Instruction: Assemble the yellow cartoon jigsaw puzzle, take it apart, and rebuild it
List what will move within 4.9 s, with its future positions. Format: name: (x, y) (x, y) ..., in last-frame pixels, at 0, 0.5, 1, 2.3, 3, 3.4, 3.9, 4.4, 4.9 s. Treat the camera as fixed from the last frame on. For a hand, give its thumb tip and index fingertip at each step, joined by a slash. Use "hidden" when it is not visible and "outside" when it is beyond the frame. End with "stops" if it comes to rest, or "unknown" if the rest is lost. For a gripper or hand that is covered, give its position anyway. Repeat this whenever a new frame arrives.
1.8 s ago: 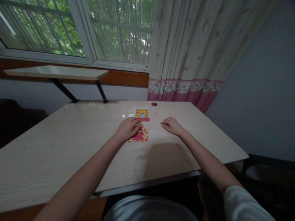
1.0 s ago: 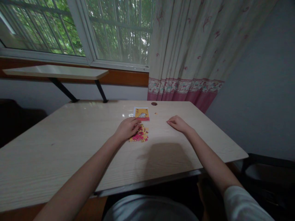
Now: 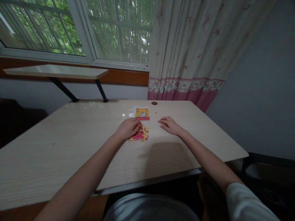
yellow puzzle piece: hidden hidden (144, 126) (149, 123) (147, 125) (146, 126) (159, 115) (164, 113) (163, 115)
left hand: (140, 126)/(140, 126) (139, 126)/(138, 128) (142, 128)/(141, 128) (148, 125)/(146, 124) (147, 123)/(143, 120) (147, 123)/(144, 120) (137, 122)/(137, 123) (135, 124)/(135, 125) (134, 124)/(135, 125)
right hand: (161, 126)/(158, 122) (144, 130)/(143, 126) (145, 126)/(146, 127) (150, 123)/(148, 122) (146, 129)/(145, 123) (147, 130)/(146, 124) (159, 118)/(158, 114) (164, 115)/(165, 113) (166, 116)/(164, 116)

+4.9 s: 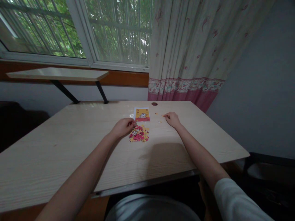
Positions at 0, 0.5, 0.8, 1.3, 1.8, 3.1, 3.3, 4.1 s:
pink puzzle piece: hidden hidden hidden hidden hidden (146, 123) (146, 124) (154, 117)
left hand: (135, 125)/(136, 126) (136, 126)/(137, 126) (136, 125)/(136, 126) (137, 125)/(137, 126) (140, 128)/(141, 128) (146, 123)/(145, 119) (145, 124)/(143, 119) (137, 122)/(137, 121)
right hand: (166, 117)/(164, 116) (164, 117)/(161, 114) (164, 117)/(161, 113) (163, 117)/(160, 114) (145, 131)/(142, 128) (146, 126)/(146, 121) (146, 127)/(146, 122) (155, 120)/(154, 117)

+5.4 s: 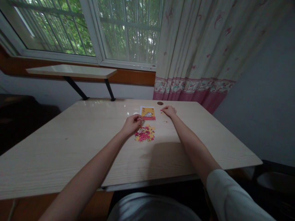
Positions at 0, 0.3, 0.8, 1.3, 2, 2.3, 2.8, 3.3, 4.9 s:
pink puzzle piece: hidden hidden hidden hidden (156, 127) (155, 124) (155, 124) (162, 118) (166, 110)
left hand: (142, 121)/(143, 120) (142, 120)/(143, 120) (144, 136)/(149, 137) (146, 136)/(149, 138) (154, 127)/(154, 130) (153, 125)/(152, 129) (153, 125)/(151, 126) (149, 121)/(149, 123) (142, 123)/(140, 126)
right hand: (162, 110)/(163, 110) (163, 110)/(163, 110) (158, 122)/(157, 123) (155, 131)/(154, 131) (158, 126)/(157, 126) (158, 126)/(157, 125) (159, 125)/(158, 124) (165, 119)/(164, 119) (168, 110)/(169, 110)

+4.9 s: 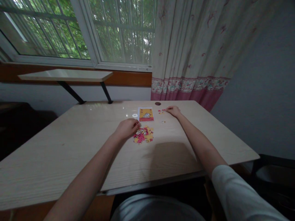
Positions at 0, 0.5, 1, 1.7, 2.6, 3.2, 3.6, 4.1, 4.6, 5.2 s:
pink puzzle piece: hidden hidden hidden hidden hidden hidden (142, 140) (151, 132) (151, 133) (169, 113)
left hand: (140, 124)/(138, 127) (140, 125)/(138, 128) (140, 125)/(138, 128) (140, 125)/(138, 129) (139, 143)/(138, 141) (141, 144)/(140, 143) (144, 145)/(142, 143) (152, 135)/(148, 134) (151, 132)/(149, 135) (137, 122)/(136, 122)
right hand: (165, 110)/(166, 110) (165, 110)/(166, 110) (165, 110)/(166, 110) (165, 110)/(166, 110) (152, 139)/(149, 136) (152, 139)/(150, 136) (153, 138)/(150, 135) (152, 134)/(152, 132) (153, 134)/(153, 132) (172, 114)/(171, 114)

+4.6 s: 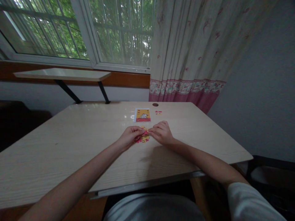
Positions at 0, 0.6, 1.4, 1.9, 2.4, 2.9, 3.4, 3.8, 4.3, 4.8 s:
pink puzzle piece: (146, 132) (165, 113) stops
left hand: (146, 132)/(144, 134) (133, 121)/(132, 122) (136, 125)/(135, 125) (137, 125)/(135, 125) (136, 125)/(135, 125) (136, 125)/(135, 125) (135, 124)/(134, 124) (135, 133)/(136, 131) (137, 137)/(137, 137) (136, 137)/(138, 136)
right hand: (149, 133)/(148, 132) (168, 114)/(167, 114) (166, 112)/(165, 112) (166, 111)/(166, 111) (166, 111)/(166, 111) (166, 111)/(165, 111) (165, 112)/(164, 112) (165, 112)/(164, 112) (165, 112)/(164, 112) (161, 115)/(160, 115)

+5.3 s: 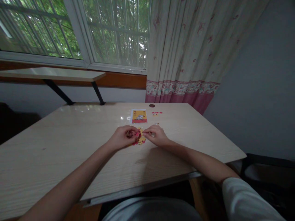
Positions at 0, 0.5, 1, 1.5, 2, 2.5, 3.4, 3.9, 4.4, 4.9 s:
pink puzzle piece: (138, 133) (141, 134) (158, 119) (160, 117) (161, 116) (167, 111) (165, 112) stops
left hand: (137, 137)/(138, 134) (140, 136)/(141, 133) (136, 134)/(136, 132) (136, 135)/(136, 135) (136, 136)/(136, 136) (135, 136)/(135, 136) (137, 136)/(136, 136) (137, 137)/(138, 136) (142, 141)/(142, 139) (140, 136)/(142, 136)
right hand: (144, 135)/(142, 134) (143, 135)/(143, 134) (161, 119)/(160, 119) (163, 117)/(162, 118) (164, 116)/(163, 117) (168, 111)/(169, 111) (167, 112)/(167, 113) (154, 121)/(152, 122) (145, 141)/(142, 138) (144, 137)/(142, 135)

